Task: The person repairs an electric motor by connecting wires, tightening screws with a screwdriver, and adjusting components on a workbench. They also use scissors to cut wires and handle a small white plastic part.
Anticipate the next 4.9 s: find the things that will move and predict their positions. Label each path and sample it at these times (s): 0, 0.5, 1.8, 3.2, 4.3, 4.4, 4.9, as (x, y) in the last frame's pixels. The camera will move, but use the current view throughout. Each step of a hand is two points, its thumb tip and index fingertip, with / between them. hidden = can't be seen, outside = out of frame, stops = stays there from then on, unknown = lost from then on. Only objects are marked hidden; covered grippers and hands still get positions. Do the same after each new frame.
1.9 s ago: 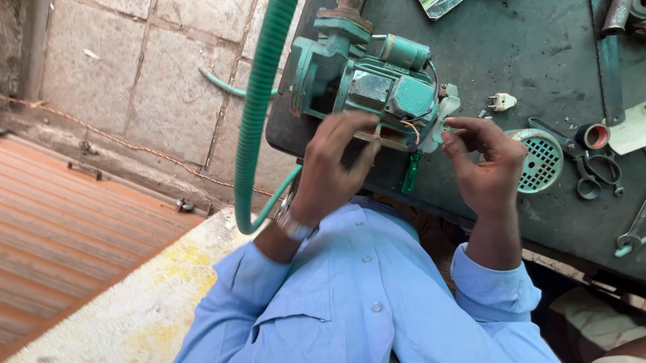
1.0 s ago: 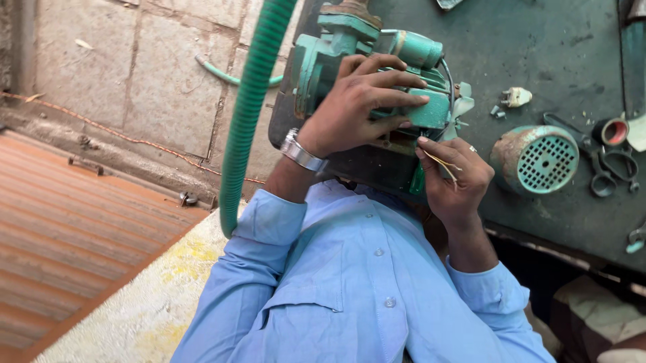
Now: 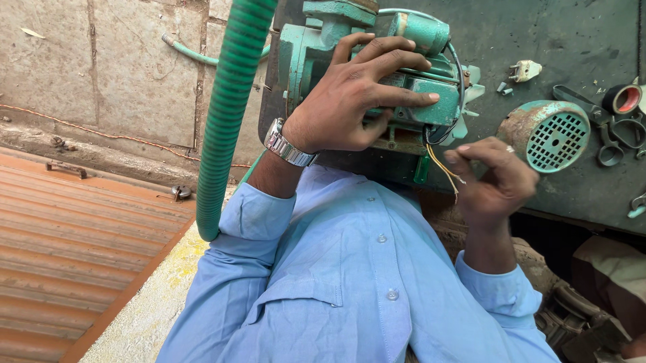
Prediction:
left hand: (381, 114)/(434, 105) (405, 116)/(434, 97) (423, 97)/(430, 73) (418, 97)/(424, 73) stops
right hand: (445, 148)/(461, 146) (436, 122)/(439, 116) (413, 127)/(407, 120) (405, 124)/(408, 117) (402, 118)/(414, 121) stops

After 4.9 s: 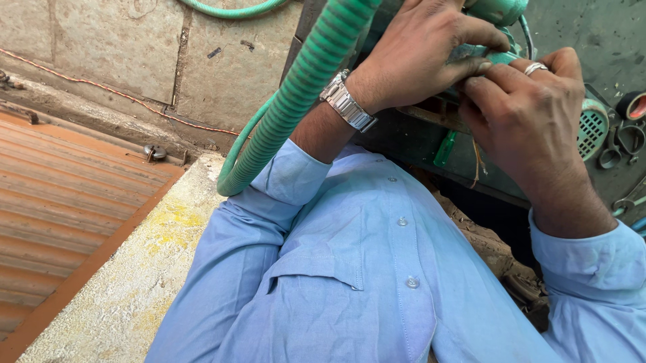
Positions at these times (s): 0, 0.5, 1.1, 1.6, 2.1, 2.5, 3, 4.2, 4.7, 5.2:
right hand: (463, 92)/(478, 96) (459, 101)/(475, 93) (465, 97)/(478, 96) (461, 101)/(479, 101) (467, 102)/(486, 100) (471, 100)/(485, 104) (470, 103)/(480, 97) (463, 104)/(479, 105) stops

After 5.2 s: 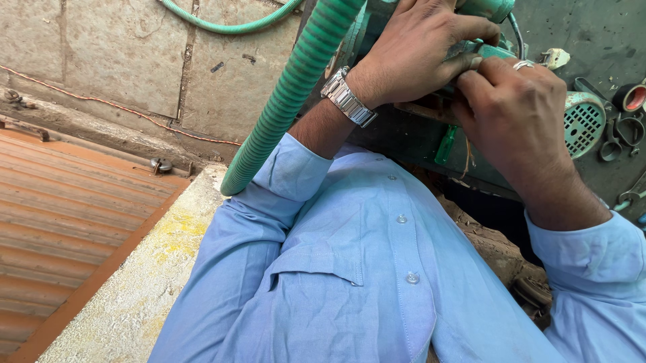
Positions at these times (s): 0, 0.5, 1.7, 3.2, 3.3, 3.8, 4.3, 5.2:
green-handled screwdriver: (446, 143) (446, 143) (446, 143) (446, 143) (446, 143) (446, 143) (450, 157) (556, 172)
left hand: (481, 59)/(492, 30) (483, 62)/(491, 32) (482, 59)/(494, 30) (484, 63)/(488, 39) (482, 66)/(486, 41) (471, 73)/(479, 53) (469, 87)/(483, 66) (473, 86)/(479, 68)
right hand: (453, 99)/(470, 87) (454, 97)/(469, 87) (464, 91)/(471, 83) (469, 97)/(476, 87) (514, 91)/(515, 82) (437, 154)/(457, 136) (440, 165)/(460, 148) (547, 165)/(554, 159)

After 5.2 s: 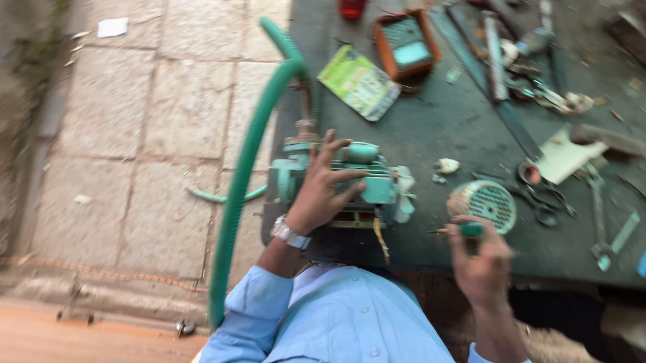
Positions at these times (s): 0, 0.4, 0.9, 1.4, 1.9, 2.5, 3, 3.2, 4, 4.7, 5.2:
green-handled screwdriver: (464, 230) (469, 190) (409, 178) (392, 171) (385, 175) (446, 207) (383, 188) (379, 184) (380, 184) (377, 187) (386, 204)
right hand: (452, 227)/(460, 220) (491, 180)/(507, 174) (406, 176)/(450, 151) (396, 172)/(417, 137) (387, 176)/(398, 146) (444, 202)/(460, 181) (366, 209)/(367, 170) (368, 207)/(372, 171) (370, 200)/(371, 170) (367, 201)/(367, 175) (365, 210)/(365, 201)

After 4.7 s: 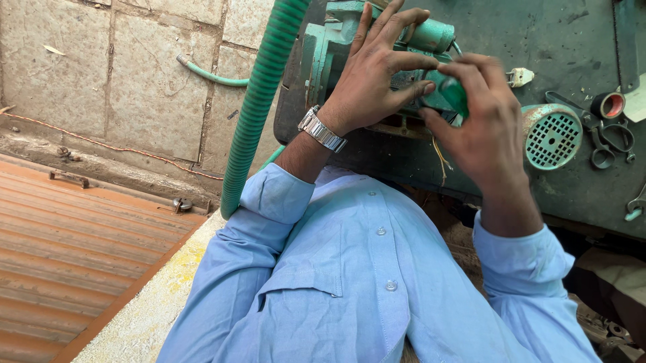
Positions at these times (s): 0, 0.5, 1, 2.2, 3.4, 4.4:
green-handled screwdriver: (453, 95) (450, 120) (443, 127) (444, 115) (552, 148) (522, 144)
right hand: (430, 111)/(447, 74) (417, 123)/(423, 111) (426, 118)/(429, 109) (414, 126)/(422, 105) (575, 162)/(614, 133) (513, 140)/(633, 158)

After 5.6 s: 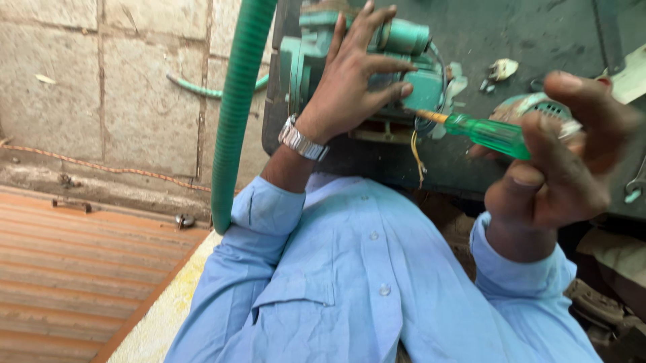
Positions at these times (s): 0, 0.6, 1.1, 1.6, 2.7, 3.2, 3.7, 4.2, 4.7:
green-handled screwdriver: (469, 128) (487, 107) (484, 103) (469, 102) (465, 104) (476, 95) (489, 102) (490, 110) (429, 108)
left hand: (408, 91)/(410, 69) (414, 93)/(415, 71) (411, 94)/(413, 71) (408, 94)/(411, 73) (410, 94)/(412, 73) (412, 96)/(413, 74) (401, 98)/(415, 77) (403, 108)/(406, 80) (421, 105)/(417, 77)
right hand: (497, 148)/(536, 115) (519, 139)/(523, 94) (493, 126)/(519, 76) (475, 119)/(507, 76) (474, 114)/(501, 63) (473, 119)/(489, 82) (474, 120)/(491, 89) (487, 113)/(502, 75) (412, 153)/(433, 118)

